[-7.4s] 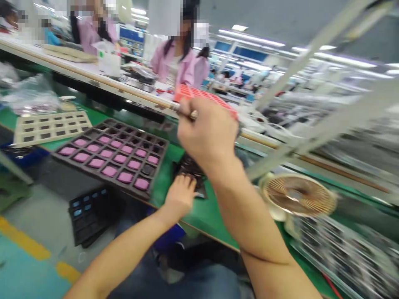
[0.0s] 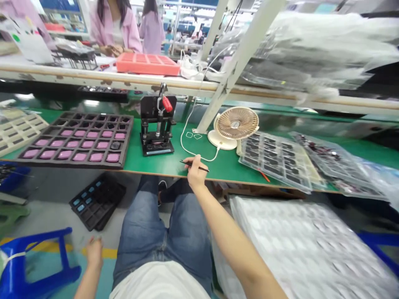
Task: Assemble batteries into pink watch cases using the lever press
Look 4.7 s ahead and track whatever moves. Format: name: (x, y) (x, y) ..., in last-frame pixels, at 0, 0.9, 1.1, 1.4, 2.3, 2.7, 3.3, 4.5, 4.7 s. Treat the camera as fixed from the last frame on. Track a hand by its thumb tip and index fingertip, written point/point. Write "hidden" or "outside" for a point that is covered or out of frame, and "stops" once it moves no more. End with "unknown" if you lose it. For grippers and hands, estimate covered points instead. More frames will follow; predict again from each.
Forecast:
black tweezers: (195, 165) (181, 163) (207, 165) (202, 165) (201, 162) (192, 172) (189, 175) (197, 149) (204, 150)
pink watch case with yellow battery: hidden hidden (129, 124) (124, 123) (153, 150) (170, 166) stops
white square adhesive liner ring: hidden hidden hidden hidden (152, 151) (169, 167) (169, 166) (189, 146) (191, 147)
left hand: (112, 218)/(108, 216) (101, 126)/(97, 127) (128, 126)/(123, 124) (126, 126)/(123, 124) (156, 148)/(155, 144) (177, 163)/(175, 166) (176, 163)/(175, 165) (169, 164)/(169, 162) (169, 164)/(170, 163)
right hand: (198, 155)/(183, 161) (179, 154)/(172, 158) (197, 156)/(190, 157) (194, 158)/(188, 159) (189, 159)/(188, 154) (179, 171)/(178, 162) (178, 174)/(177, 165) (192, 146)/(190, 144) (196, 145)/(195, 145)

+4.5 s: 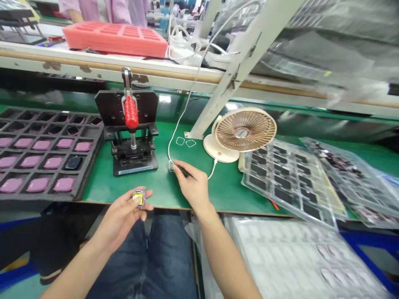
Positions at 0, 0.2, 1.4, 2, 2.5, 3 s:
black lever press with red handle: (131, 133) (131, 133) (132, 136) (173, 136) (177, 135) (177, 135)
black tweezers: (184, 171) (193, 171) (217, 177) (219, 168) (258, 195) (71, 188)
pink watch case with yellow battery: (138, 198) (139, 199) (120, 152) (158, 154) (173, 193) outside
white square adhesive liner ring: (173, 166) (177, 166) (198, 170) (204, 171) stops
black foam tray of watch cases: (42, 152) (42, 152) (42, 152) (42, 152) (42, 152) (15, 160)
left hand: (141, 197)/(144, 189) (142, 197)/(146, 190) (122, 153)/(121, 148) (164, 155)/(163, 153) (171, 194)/(179, 194) outside
right hand: (177, 167)/(175, 162) (183, 164)/(182, 162) (208, 165)/(200, 168) (212, 164)/(207, 167) (246, 178)/(227, 182) (62, 192)/(73, 180)

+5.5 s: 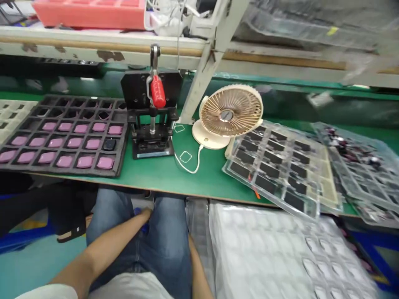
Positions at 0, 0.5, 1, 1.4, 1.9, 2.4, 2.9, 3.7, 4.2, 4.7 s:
black lever press with red handle: (153, 115) (153, 115) (153, 115) (152, 125) (163, 131) (167, 132) (166, 135) (170, 127) stops
black tweezers: hidden hidden hidden (187, 166) (184, 152) (203, 161) (187, 171) (246, 218) outside outside
pink watch case with yellow battery: hidden hidden (108, 219) (140, 148) (152, 146) (148, 175) (145, 183) (163, 195) (173, 218) (183, 239)
white fan power cable: (176, 158) (176, 158) (176, 158) (176, 158) (187, 156) (197, 155) (192, 165) stops

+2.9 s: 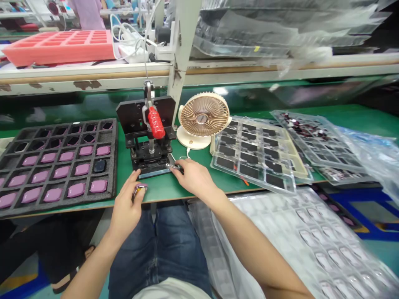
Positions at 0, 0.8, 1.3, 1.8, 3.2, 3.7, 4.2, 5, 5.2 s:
black tweezers: (176, 168) (230, 196) (340, 249) (335, 245) (203, 219) (186, 242) (183, 246) (167, 237) (167, 235)
pink watch case with yellow battery: (140, 189) (158, 195) (172, 214) (186, 232) (167, 219) (167, 217) (164, 218) (160, 219) (159, 219)
pink watch back cover: hidden hidden hidden (321, 239) (181, 215) (169, 216) (165, 217) (160, 218) (160, 217)
left hand: (143, 188)/(146, 187) (162, 196)/(163, 192) unknown
right hand: (174, 168)/(177, 166) (215, 198)/(207, 198) (329, 237)/(333, 253) (320, 238)/(330, 242) (184, 225)/(183, 217) (175, 227)/(171, 222) (174, 227)/(168, 223) (161, 224)/(165, 229) (160, 226)/(163, 227)

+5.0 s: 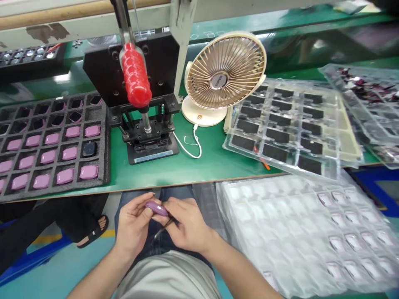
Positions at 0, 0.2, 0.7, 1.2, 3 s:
black tweezers: (164, 228) (164, 226) (169, 232) (177, 218) hidden
pink watch case with yellow battery: (156, 209) (156, 209) (152, 211) (159, 204) (150, 166)
pink watch back cover: (157, 208) (156, 207) (153, 209) (160, 202) (150, 165)
left hand: (153, 207)/(150, 194) (152, 208)/(147, 194) (148, 209)/(148, 203) (153, 207)/(153, 198) (148, 167)/(153, 163)
right hand: (158, 214)/(163, 218) (156, 216)/(160, 217) (157, 220)/(155, 212) (162, 209)/(164, 213) unknown

